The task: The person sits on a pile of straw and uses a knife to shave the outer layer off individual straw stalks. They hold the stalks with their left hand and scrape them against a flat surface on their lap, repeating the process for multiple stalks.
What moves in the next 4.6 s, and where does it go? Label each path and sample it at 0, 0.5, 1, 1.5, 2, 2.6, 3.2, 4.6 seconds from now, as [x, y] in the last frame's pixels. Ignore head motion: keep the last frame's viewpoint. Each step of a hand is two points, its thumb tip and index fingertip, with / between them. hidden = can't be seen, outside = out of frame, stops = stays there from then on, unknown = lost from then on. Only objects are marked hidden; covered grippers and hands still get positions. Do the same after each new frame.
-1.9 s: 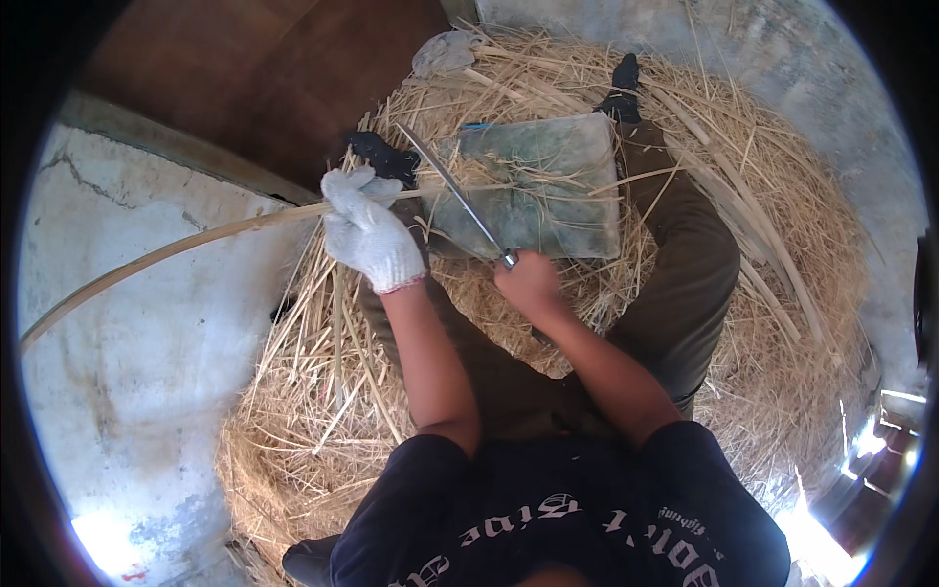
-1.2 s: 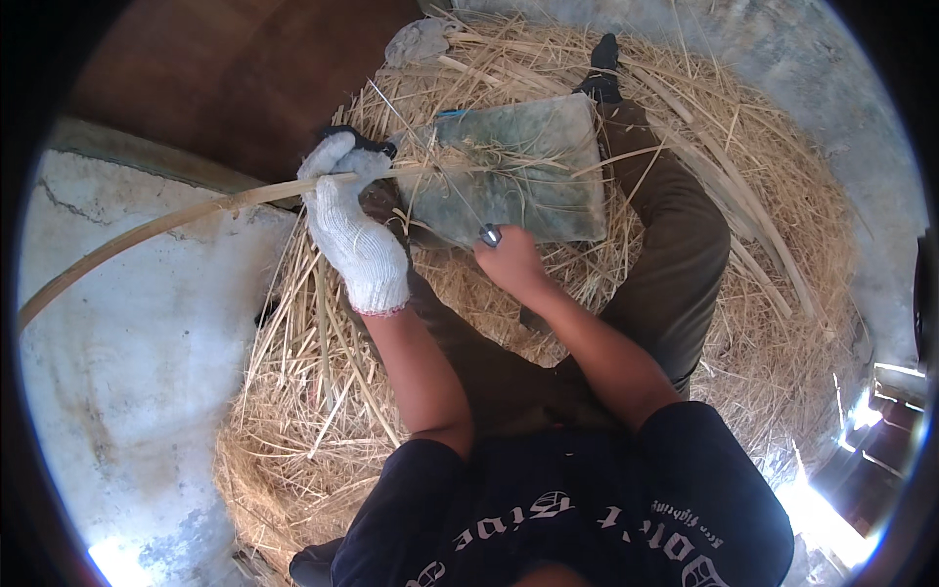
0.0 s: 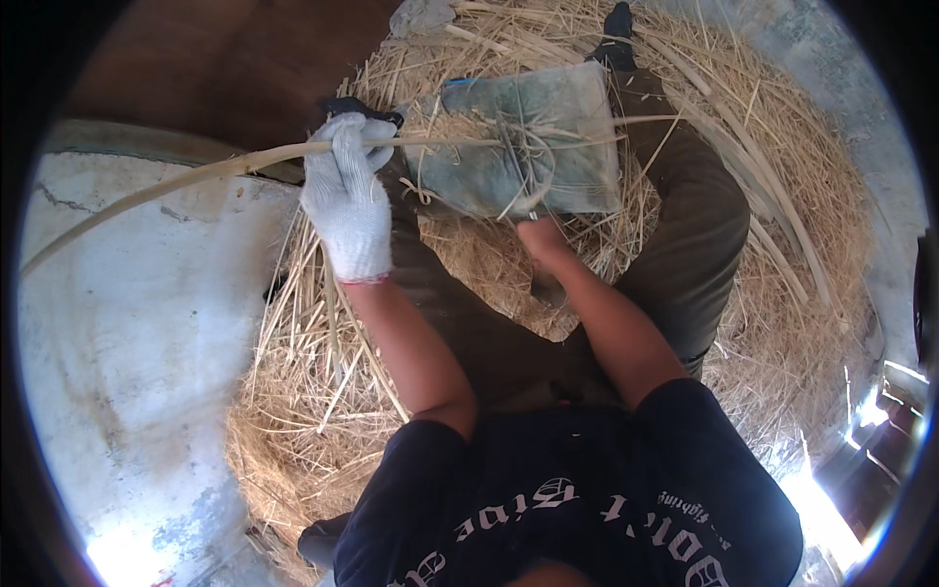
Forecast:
long steel knife: [525, 169] [524, 169] [518, 173] [519, 161] [467, 164] [478, 155] [430, 158] [410, 170]
long flat straw-colored stalk: [252, 160] [249, 164] [236, 189] [262, 173] [282, 163] [266, 166] [255, 176] [240, 202]
left hand: [330, 132]/[342, 122] [329, 132]/[343, 124] [322, 144]/[333, 129] [339, 140]/[339, 118] [379, 134]/[369, 106] [369, 135]/[377, 115] [356, 143]/[346, 117] [334, 160]/[317, 151]
right hand: [515, 220]/[526, 228] [515, 226]/[526, 223] [507, 224]/[514, 228] [502, 225]/[508, 233] [490, 223]/[499, 231] [501, 221]/[511, 228] [478, 229]/[488, 234] [478, 243]/[490, 242]

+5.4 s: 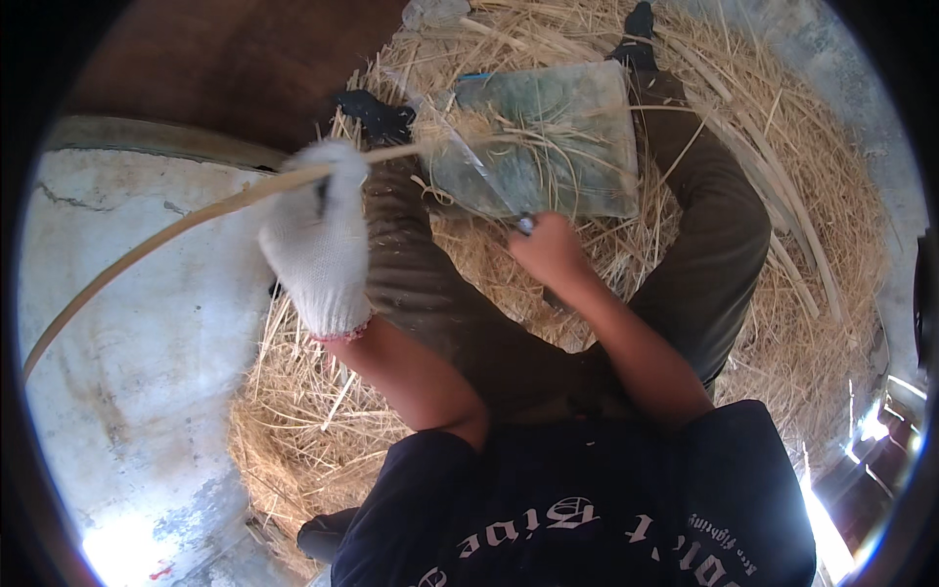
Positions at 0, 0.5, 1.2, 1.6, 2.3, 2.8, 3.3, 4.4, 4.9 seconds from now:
long steel knife: [483, 173] [495, 160] [440, 170] [471, 169] [530, 179] [499, 163] [484, 158] [490, 144] [530, 173]
long flat straw-colored stalk: [242, 198] [198, 211] [209, 219] [246, 199] [227, 189] [183, 181] [235, 176] [212, 120] [243, 103]
left hand: [351, 155]/[343, 149] [374, 151]/[364, 145] [379, 149]/[371, 142] [374, 140]/[366, 139] [360, 142]/[354, 137] [398, 132]/[383, 129] [401, 125]/[389, 128] [396, 108]/[384, 97] [414, 109]/[406, 93]
right hand: [520, 232]/[528, 239] [535, 225]/[543, 229] [515, 236]/[523, 233] [523, 236]/[532, 235] [537, 244]/[542, 249] [516, 223]/[528, 231] [505, 232]/[514, 239] [503, 222]/[512, 234] [524, 230]/[529, 241]

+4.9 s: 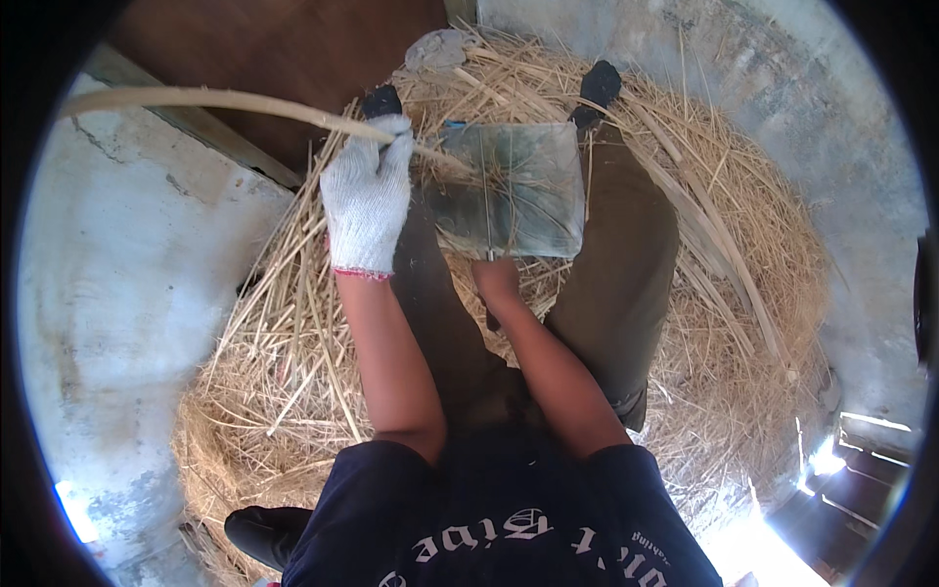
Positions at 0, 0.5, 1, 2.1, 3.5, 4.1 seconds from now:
long steel knife: [487, 214] [480, 209] [483, 216] [474, 217] [474, 206] [468, 194]
long flat straw-colored stalk: [279, 107] [256, 240] [185, 193] [274, 116] [283, 200] [276, 124]
left hand: [404, 142]/[399, 129] [452, 159]/[440, 155] [376, 160]/[379, 166] [395, 141]/[395, 149] [416, 175]/[416, 179] [429, 146]/[423, 157]

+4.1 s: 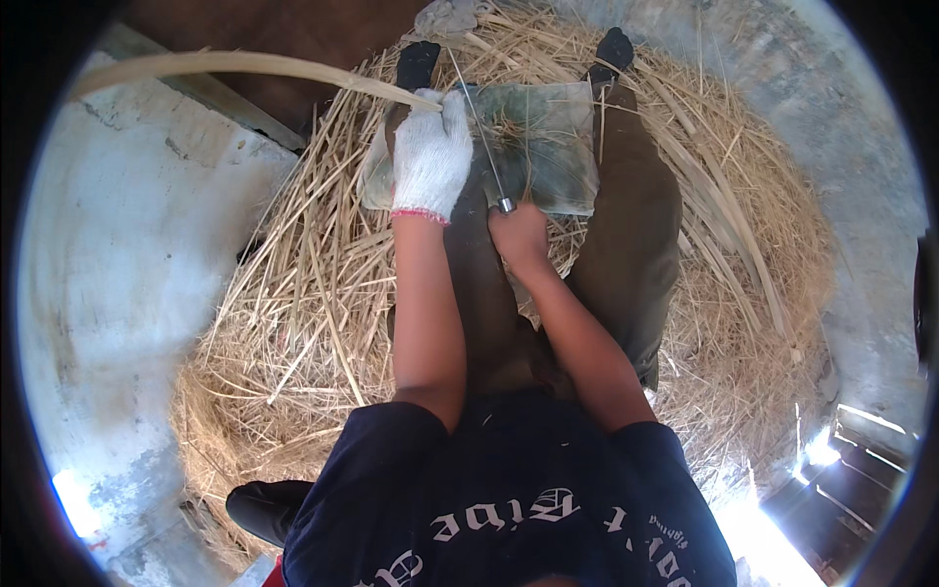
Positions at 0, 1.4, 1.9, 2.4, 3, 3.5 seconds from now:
long steel knife: [487, 153] [510, 171] [517, 172] [460, 146] [492, 136] [514, 153]
long flat straw-colored stalk: [293, 68] [272, 121] [271, 124] [289, 148] [293, 148] [190, 113]
left hand: [457, 96]/[448, 107] [451, 112]/[449, 122] [444, 115]/[442, 127] [424, 118]/[428, 132] [426, 115]/[430, 133] [283, 96]/[308, 127]
right hand: [498, 213]/[504, 219] [506, 221]/[515, 226] [505, 221]/[508, 234] [488, 206]/[497, 212] [490, 195]/[497, 205] [502, 199]/[507, 212]

